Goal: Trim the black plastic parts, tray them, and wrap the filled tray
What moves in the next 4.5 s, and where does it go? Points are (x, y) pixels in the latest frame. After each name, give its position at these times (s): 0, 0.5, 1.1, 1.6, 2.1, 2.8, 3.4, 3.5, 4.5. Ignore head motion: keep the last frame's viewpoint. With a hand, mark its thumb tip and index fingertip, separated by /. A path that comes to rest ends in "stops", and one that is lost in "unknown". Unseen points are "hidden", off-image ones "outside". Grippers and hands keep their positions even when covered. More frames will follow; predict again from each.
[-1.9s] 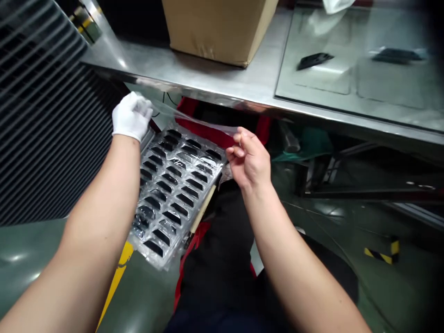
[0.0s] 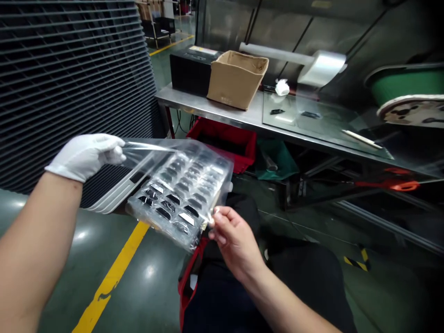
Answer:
clear plastic wrap sheet: (182, 178) (182, 193) (183, 191) (182, 190) (183, 190) (185, 185) (185, 178) (182, 178) (181, 182)
left hand: (122, 142)/(122, 145) (135, 192)/(131, 198) (135, 197)/(132, 195) (133, 194)/(131, 195) (131, 199)/(130, 196) (123, 203)/(115, 194) (178, 209)/(173, 196) stops
right hand: (216, 213)/(215, 212) (188, 238)/(191, 242) (188, 239)/(189, 242) (188, 239)/(189, 242) (188, 241)/(190, 243) (184, 247)/(176, 238) (185, 216)/(184, 215) (184, 181)/(182, 181) (176, 154)/(170, 156)

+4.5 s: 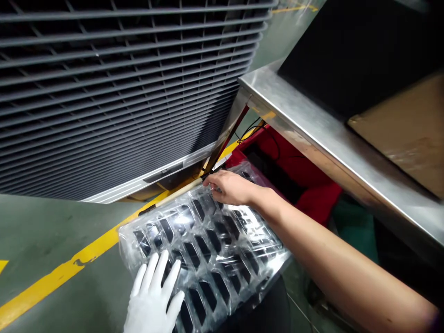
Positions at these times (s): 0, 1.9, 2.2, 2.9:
clear plastic wrap sheet: (203, 245) (208, 238) (212, 237) (202, 247)
right hand: (216, 191)/(205, 186) (207, 162)/(209, 162) (164, 199)/(174, 198) (283, 241)/(292, 227)

